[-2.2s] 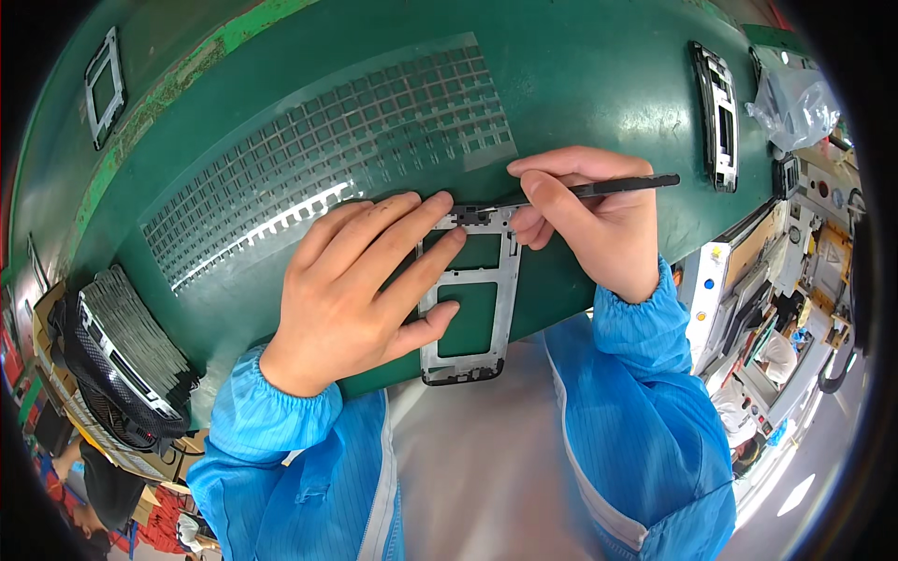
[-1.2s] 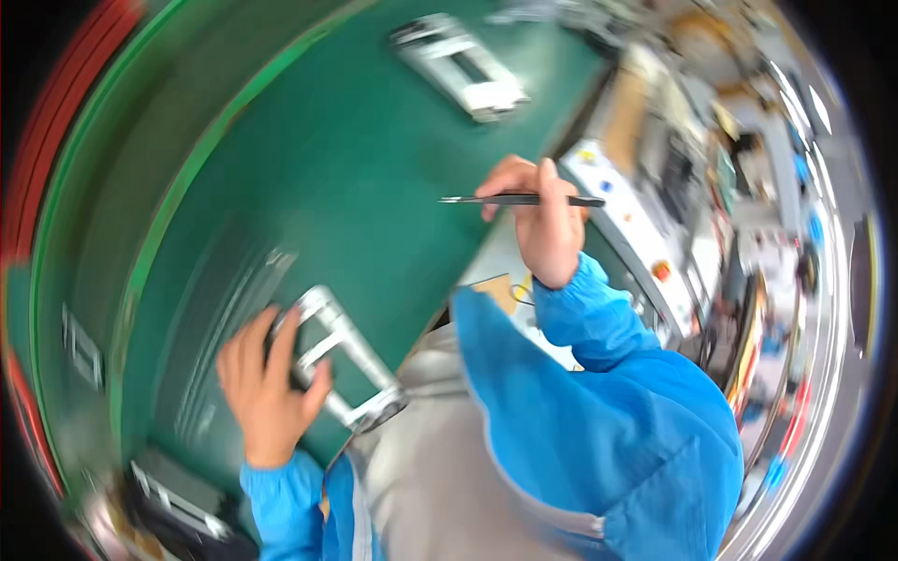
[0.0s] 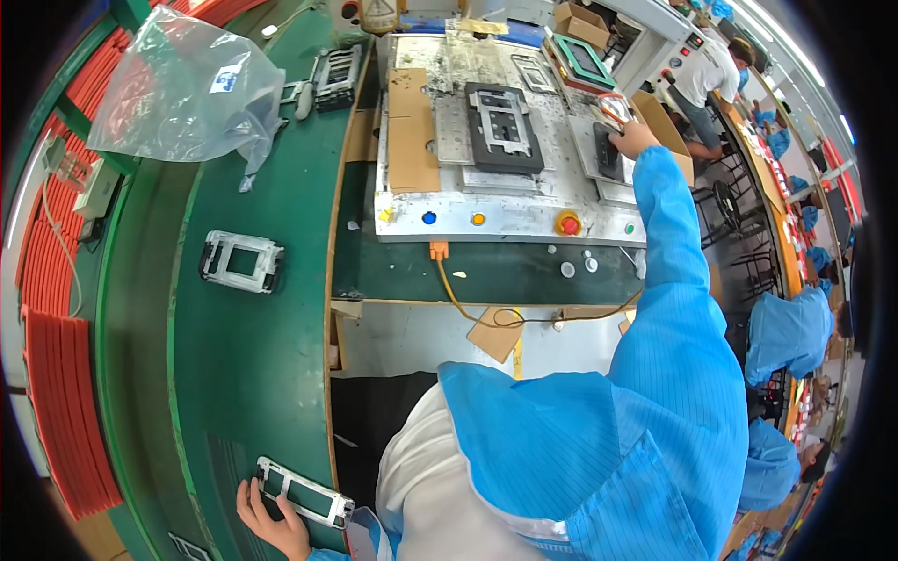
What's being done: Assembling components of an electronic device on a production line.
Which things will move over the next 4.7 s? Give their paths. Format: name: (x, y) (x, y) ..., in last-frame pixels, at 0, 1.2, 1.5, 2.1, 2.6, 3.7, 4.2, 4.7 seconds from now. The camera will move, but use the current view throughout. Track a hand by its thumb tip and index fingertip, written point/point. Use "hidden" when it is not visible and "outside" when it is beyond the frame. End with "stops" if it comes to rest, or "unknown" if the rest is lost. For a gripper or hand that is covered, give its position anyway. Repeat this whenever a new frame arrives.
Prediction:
silver phone frame: (303, 492) (335, 447) (335, 447) (341, 446) (519, 121) (511, 124) hidden hidden
silver phone frame: (501, 122) (275, 142) (143, 380) (147, 432) stops
silver phone frame: hidden outside outside (271, 557) (307, 477) stops
black fixture cover plate: (608, 151) hidden hidden hidden hidden (609, 146) (503, 116) (501, 124)
left hand: (276, 497)/(254, 481) outside outside (264, 557)/(251, 551) (294, 474)/(288, 465) (284, 478)/(277, 467) (294, 485)/(282, 473) (301, 482)/(286, 469)
right hand: (612, 131)/(625, 135) (286, 103)/(270, 100) (136, 366)/(134, 359) (334, 442)/(321, 439) (519, 108)/(520, 108) (607, 137)/(627, 144) (497, 115)/(520, 123) (442, 209)/(457, 195)

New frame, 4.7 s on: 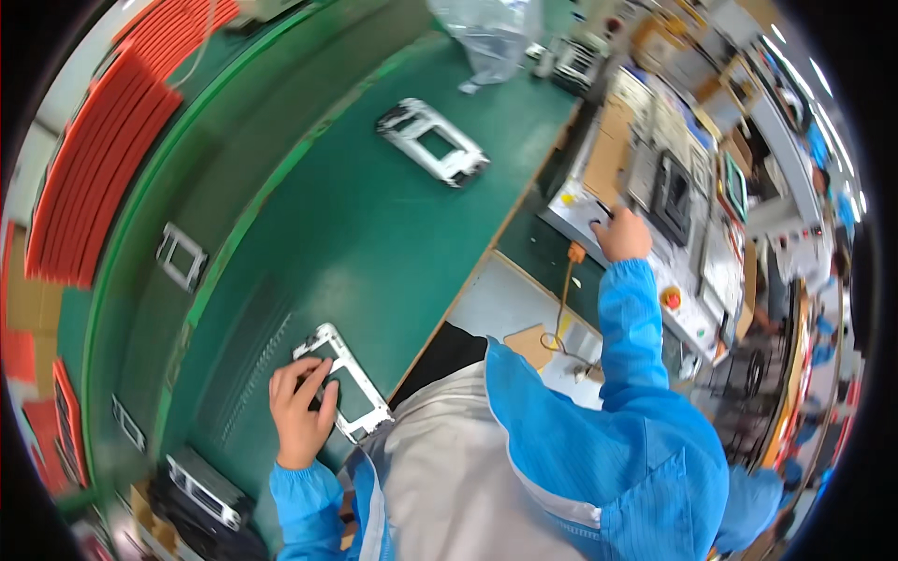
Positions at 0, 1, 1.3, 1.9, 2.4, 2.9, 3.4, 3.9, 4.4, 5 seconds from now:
black tweezers: (606, 210) (310, 251) (311, 252) (314, 260) (313, 257) (341, 273) (358, 307) (356, 309) (354, 310) (381, 296)
left hand: (332, 385)/(329, 364) (313, 349)/(281, 311) (319, 345)/(284, 304) (322, 346)/(290, 306) unknown
right hand: (592, 224)/(608, 221) (296, 274)/(293, 269) (295, 265)/(296, 264) (295, 279)/(294, 277) (293, 276)/(293, 275) (317, 278)/(312, 270) (332, 317)/(324, 311) (331, 320)/(323, 314) (329, 321)/(321, 317) (352, 300)/(342, 297)

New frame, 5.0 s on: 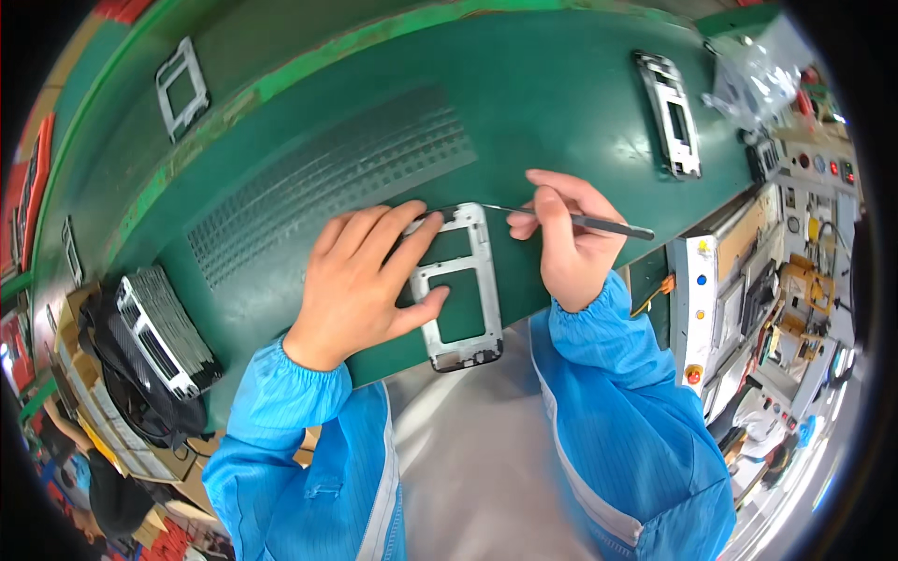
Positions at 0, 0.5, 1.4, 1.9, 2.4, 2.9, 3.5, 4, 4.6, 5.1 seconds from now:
silver phone frame: hidden hidden (733, 278) (699, 214) (592, 90) outside outside stops
silver phone frame: (457, 288) (448, 295) (453, 293) (453, 293) (453, 293) (453, 293) (610, 255) (732, 291) (727, 288) hidden
silver phone frame: (156, 339) hidden hidden hidden (156, 336) (159, 339) (414, 319) (437, 290) stops
black fixture cover plate: hidden (773, 301) (730, 380) hidden hidden hidden (733, 377) (733, 377) (726, 380) (747, 301)
left hand: (429, 291)/(437, 224) (387, 272)/(396, 209) (133, 322)/(123, 309) (146, 298)/(136, 286) (133, 348)/(121, 330) (143, 340)/(136, 329) (386, 295)/(404, 283) (414, 270)/(428, 257) stops
right hand: (538, 198)/(521, 184) (774, 278)/(769, 285) (736, 369)/(734, 378) (746, 297)/(751, 291) (782, 285)/(787, 274) outside (632, 274)/(633, 248) (747, 299)/(747, 295) (742, 372)/(735, 387) (752, 297)/(749, 305)

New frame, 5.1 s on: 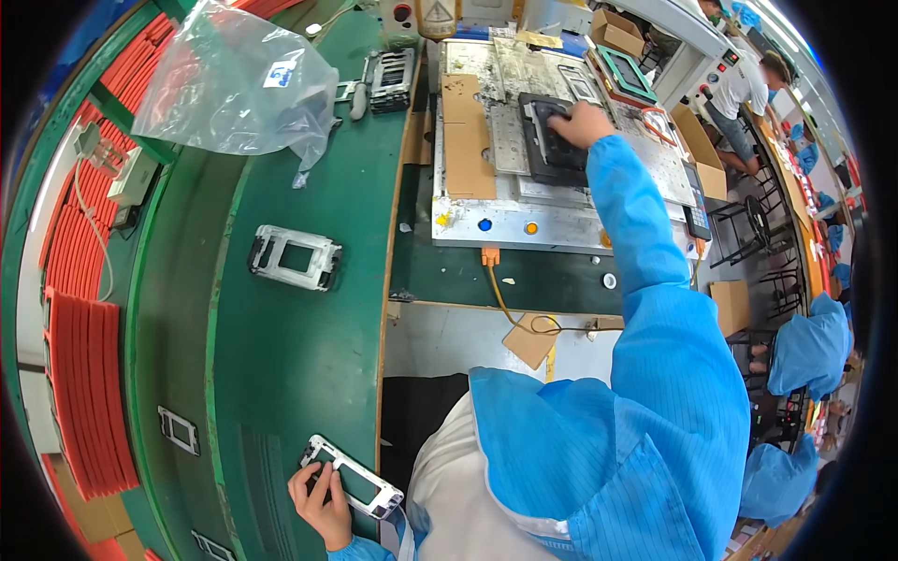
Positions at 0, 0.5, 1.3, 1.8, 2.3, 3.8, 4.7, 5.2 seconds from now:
black tweezers: hidden (494, 196) (241, 401) (261, 399) (262, 403) (307, 437) hidden hidden
silver phone frame: (352, 477) (352, 476) (335, 493) stops
left hand: (333, 479)/(328, 469) (334, 476)/(330, 466) (307, 480)/(287, 471) (311, 467)/(274, 443) (310, 469)/(276, 444) (334, 498)/(309, 485) stops
right hand: (558, 121)/(572, 120) (483, 222)/(502, 204) (243, 420)/(247, 416) (259, 416)/(264, 413) (260, 420)/(264, 416) (303, 449)/(297, 447) unknown

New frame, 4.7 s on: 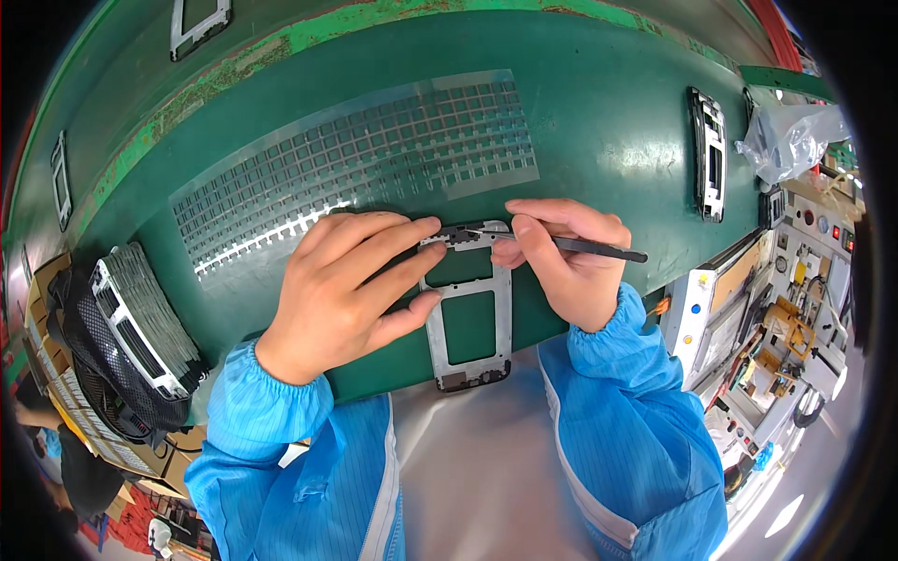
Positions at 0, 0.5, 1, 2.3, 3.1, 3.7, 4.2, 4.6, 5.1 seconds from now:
black tweezers: hidden hidden (568, 251) hidden hidden hidden hidden hidden (492, 331)
silver phone frame: hidden hidden hidden hidden (726, 326) (712, 251) (636, 89) outside outside
silver phone frame: (467, 304) (467, 304) (468, 303) (474, 319) (474, 319) (474, 319) (474, 319) (474, 319) (527, 328)
silver phone frame: (136, 332) (136, 332) (136, 332) hidden hidden (131, 354) (97, 389) (320, 370) (426, 309)
left hand: (418, 297)/(434, 254) (418, 296)/(432, 254) (419, 297)/(432, 255) (319, 283)/(344, 221) (122, 319)/(112, 301) (121, 344)/(109, 328) (88, 380)/(75, 366) (310, 372)/(315, 338) (388, 289)/(422, 275)

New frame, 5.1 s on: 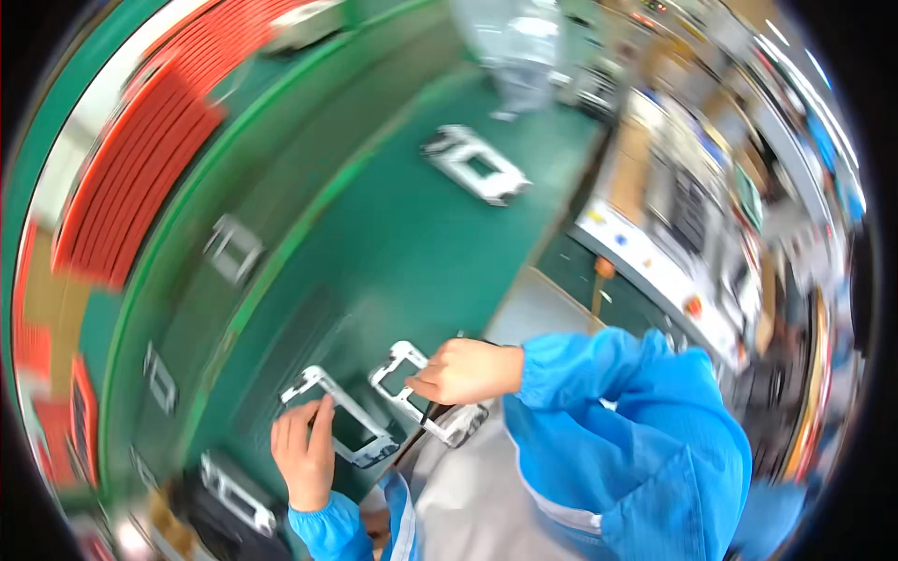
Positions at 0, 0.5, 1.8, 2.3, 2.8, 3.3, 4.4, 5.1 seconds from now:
black tweezers: (428, 411) hidden hidden hidden (611, 209) (434, 242) (350, 280) (348, 281)
silver phone frame: (427, 394) (695, 215) hidden hidden hidden hidden hidden hidden
silver phone frame: (338, 417) (384, 404) (376, 408) stops
black fixture cover plate: hidden (749, 279) (686, 202) (689, 205) (689, 208) hidden hidden hidden
left hand: (326, 418)/(328, 401) (362, 395)/(369, 381) (352, 398)/(356, 387) (353, 398)/(357, 386) (354, 419)/(354, 403) (306, 452)/(295, 438) (360, 377)/(326, 329) (360, 375)/(326, 329)
right hand: (438, 391)/(416, 378) (698, 212)/(696, 207) (682, 193)/(693, 200) (681, 193)/(696, 200) (605, 224)/(617, 221) (402, 253)/(407, 261) (333, 298)/(333, 298) (330, 298)/(332, 299)

